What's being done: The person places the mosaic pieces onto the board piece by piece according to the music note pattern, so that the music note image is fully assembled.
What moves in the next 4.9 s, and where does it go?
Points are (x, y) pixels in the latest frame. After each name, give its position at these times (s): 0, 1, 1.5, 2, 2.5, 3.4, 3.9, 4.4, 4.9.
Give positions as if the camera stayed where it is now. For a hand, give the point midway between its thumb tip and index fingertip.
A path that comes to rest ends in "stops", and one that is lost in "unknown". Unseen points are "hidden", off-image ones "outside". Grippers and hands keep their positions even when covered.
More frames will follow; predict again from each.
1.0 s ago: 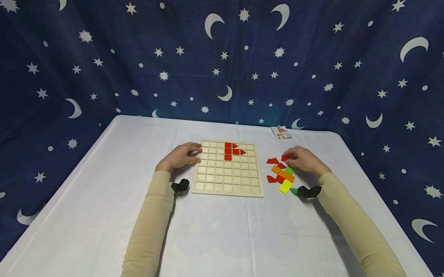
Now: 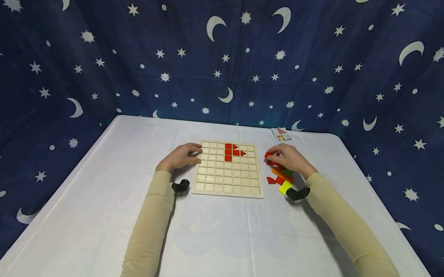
red square tile: (268, 155) (237, 159) stops
red square tile: (280, 181) (280, 181) (280, 181) (280, 181) (280, 181) (280, 181) (279, 180) (275, 174) (272, 169)
right hand: (270, 156) (239, 160) (238, 159) (238, 160) (243, 157) (284, 169) (281, 182) (275, 176) (273, 171)

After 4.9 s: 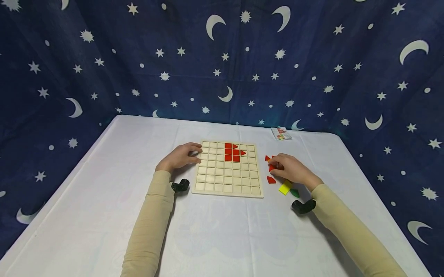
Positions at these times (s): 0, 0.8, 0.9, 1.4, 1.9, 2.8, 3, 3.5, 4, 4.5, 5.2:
red square tile: (272, 168) (270, 167) (269, 165) (257, 158) (248, 158) (244, 159) stops
right hand: (273, 170) (273, 169) (271, 167) (258, 160) (250, 159) (247, 160) (246, 160) (263, 159) (278, 165) (280, 162) (268, 159)

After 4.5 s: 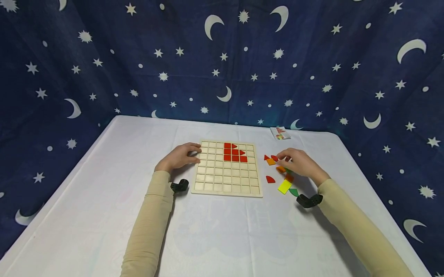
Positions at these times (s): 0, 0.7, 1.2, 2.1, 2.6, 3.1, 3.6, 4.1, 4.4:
red triangle tile: (266, 157) (266, 156) (262, 155) (261, 156) (256, 156) (251, 159) stops
right hand: (279, 162) (267, 159) (264, 158) (262, 158) (256, 159) (253, 161) (253, 161) (274, 159) (289, 162)

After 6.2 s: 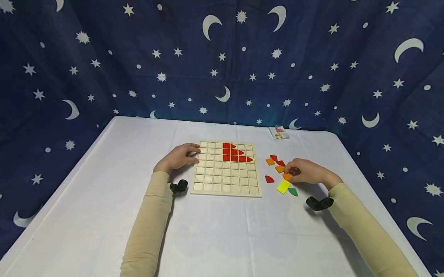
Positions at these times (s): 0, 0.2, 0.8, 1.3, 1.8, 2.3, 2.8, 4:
orange square tile: (287, 176) (287, 176) (285, 174) (283, 173) (283, 174) (283, 174) (257, 166) (226, 165)
right hand: (290, 178) (289, 178) (288, 175) (286, 175) (286, 175) (286, 176) (259, 167) (228, 165)

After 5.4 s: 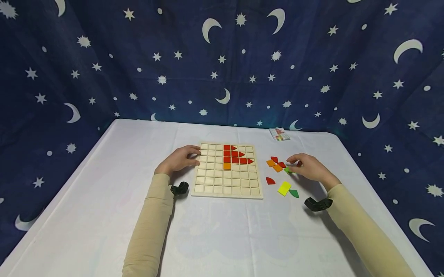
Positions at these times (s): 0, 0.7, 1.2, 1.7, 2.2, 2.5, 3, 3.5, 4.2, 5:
light green square tile: (289, 170) (287, 171) (286, 172) (275, 168) (238, 173) (230, 173) stops
right hand: (290, 166) (290, 174) (288, 175) (276, 170) (239, 175) (231, 175) (229, 175) (229, 175) (266, 166) (280, 170)

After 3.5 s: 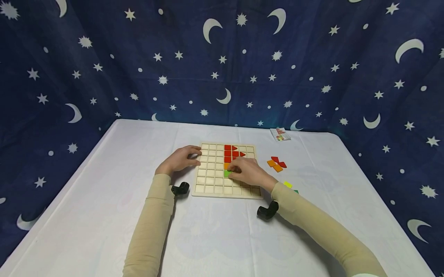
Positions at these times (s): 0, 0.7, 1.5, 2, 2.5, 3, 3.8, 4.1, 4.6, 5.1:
orange square tile: (277, 168) (277, 168) (277, 168) (277, 168) (277, 166) (274, 164) (237, 176) (229, 181) stops
right hand: (230, 175) (267, 167) (281, 170) (280, 170) (281, 168) (278, 166) (239, 179) (230, 183) (230, 183) (234, 180)

